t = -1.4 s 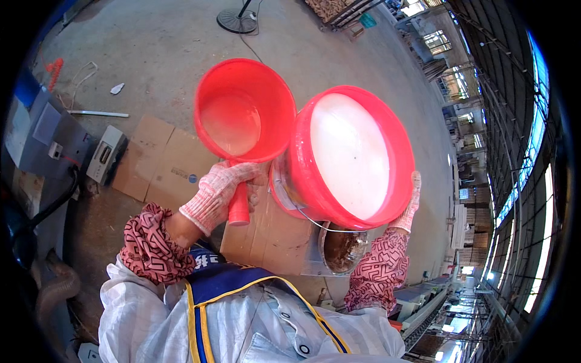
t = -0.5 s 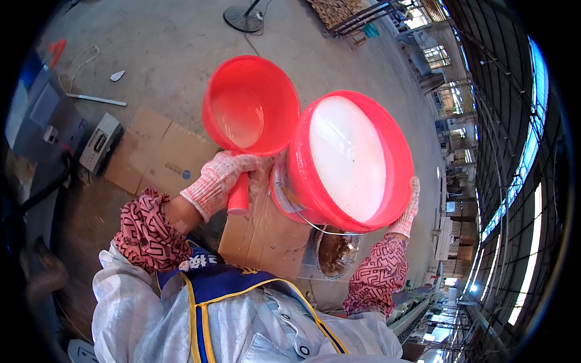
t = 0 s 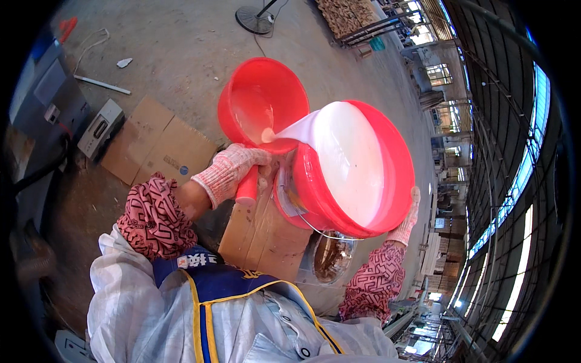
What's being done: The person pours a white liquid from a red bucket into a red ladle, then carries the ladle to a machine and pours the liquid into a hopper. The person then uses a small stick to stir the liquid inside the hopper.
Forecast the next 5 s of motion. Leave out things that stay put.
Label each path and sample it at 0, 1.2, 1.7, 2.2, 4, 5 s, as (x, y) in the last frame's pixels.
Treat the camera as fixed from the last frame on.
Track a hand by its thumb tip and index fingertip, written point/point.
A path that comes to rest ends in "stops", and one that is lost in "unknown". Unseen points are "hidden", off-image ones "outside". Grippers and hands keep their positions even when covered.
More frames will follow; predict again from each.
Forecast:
red plastic ladle: (263, 107) (258, 112) (252, 113) (251, 113) (259, 110) (263, 109)
left hand: (269, 159)/(266, 163) (263, 164)/(262, 166) (261, 163)/(257, 163) (258, 165)/(255, 165) (267, 166)/(265, 168) (267, 177)/(267, 175)
right hand: (413, 191)/(403, 181) (421, 188)/(406, 177) (422, 184)/(407, 173) (424, 180)/(406, 170) (423, 188)/(409, 180) (416, 195)/(408, 183)

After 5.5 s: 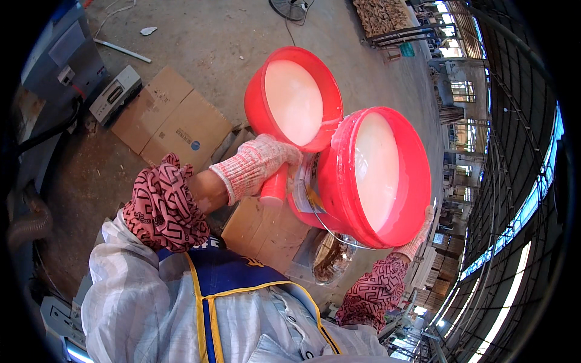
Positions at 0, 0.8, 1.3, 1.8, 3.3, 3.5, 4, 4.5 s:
left hand: (296, 171)/(294, 163) (277, 184)/(283, 170) (297, 159)/(294, 161) (294, 162)/(293, 163) (296, 157)/(291, 158) (293, 159)/(289, 159) (293, 159)/(292, 157) (294, 166)/(291, 161)

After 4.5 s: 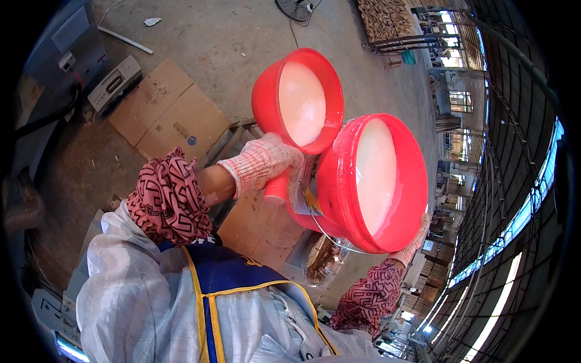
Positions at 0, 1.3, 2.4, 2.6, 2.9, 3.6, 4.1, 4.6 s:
red bucket with wire handle: (362, 183) hidden (362, 190) (364, 194) (363, 192) (362, 194) (362, 193) (362, 205)
red plastic ladle: (298, 103) (297, 103) (306, 109) (312, 113) (327, 111) (351, 114) (342, 119) (347, 118)
left hand: (297, 170)/(294, 165) (299, 164)/(293, 162) (301, 177)/(299, 172) (302, 187)/(299, 174) (323, 177)/(313, 168) (334, 174)/(329, 168) (311, 195)/(323, 180) (321, 192)/(328, 179)

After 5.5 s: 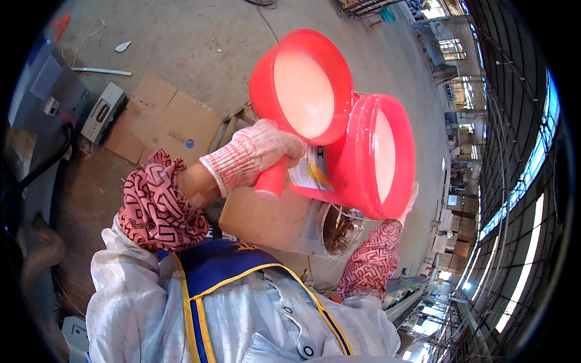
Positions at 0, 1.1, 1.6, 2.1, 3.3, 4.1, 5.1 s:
red bucket with wire handle: (360, 157) (375, 140) (385, 127) stops
red plastic ladle: (301, 89) (293, 71) (262, 80) (279, 89) (190, 47) hidden hidden
left hand: (281, 172)/(286, 162) (268, 122)/(269, 126) (231, 126)/(236, 132) (246, 135)/(250, 137) (219, 121)/(213, 125) unknown
right hand: (413, 185)/(409, 178) (356, 188)/(356, 176) (411, 209)/(411, 201) (379, 207)/(377, 205) (215, 129)/(212, 138) (44, 113)/(48, 122) unknown

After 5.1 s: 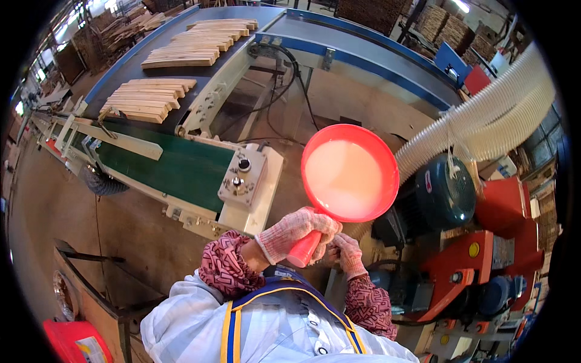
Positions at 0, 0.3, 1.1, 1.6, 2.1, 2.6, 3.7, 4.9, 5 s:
red plastic ladle: (350, 174) (324, 125) (264, 71) (208, 92) (190, 94) (196, 77) (206, 57) (372, 63) (373, 62)
small bunch of wooden strips: (145, 98) (145, 98) (145, 98) (147, 94) (154, 77) (182, 33) (182, 33) hidden hidden
small wood offcut: hidden hidden (246, 28) (246, 28) (246, 28) (247, 30) (254, 66) hidden hidden
left hand: (333, 224)/(338, 231) (323, 172)/(329, 183) (299, 93)/(303, 103) (254, 101)/(255, 108) (236, 96)/(236, 103) (232, 81)/(232, 88) (237, 62)/(238, 70) (358, 66)/(358, 78) (360, 65)/(360, 78)
right hand: (335, 237)/(330, 233) (321, 201)/(318, 199) (237, 96)/(232, 93) (181, 94)/(182, 89) (177, 87)/(172, 84) (250, 31)/(251, 29) (268, 56)/(269, 54) (368, 123)/(366, 128) (371, 123)/(368, 128)

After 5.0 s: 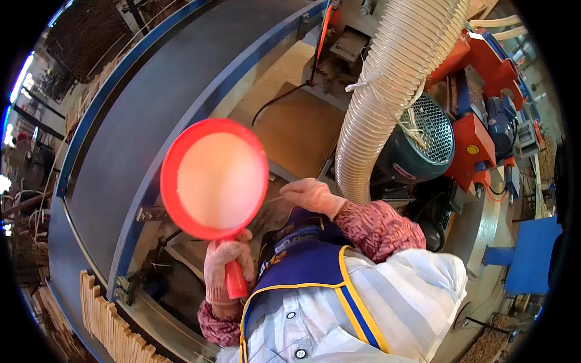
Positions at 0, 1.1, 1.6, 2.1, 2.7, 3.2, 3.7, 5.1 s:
red plastic ladle: (214, 181) (255, 51) (261, 42) (269, 42) (269, 58) (291, 65) (331, 58) (340, 27)
left hand: (235, 244)/(246, 235) (242, 91)/(252, 101) (248, 78)/(257, 85) (250, 79)/(259, 84) (241, 98)/(253, 104) (263, 96)/(270, 109) (315, 83)/(318, 97) (352, 69)/(356, 71)
right hand: (287, 199)/(285, 196) (340, 47)/(357, 43) (336, 48)/(348, 53) (337, 51)/(342, 58) (300, 136)/(307, 142) (299, 134)/(305, 135) (302, 135)/(309, 128) (327, 46)/(334, 36)

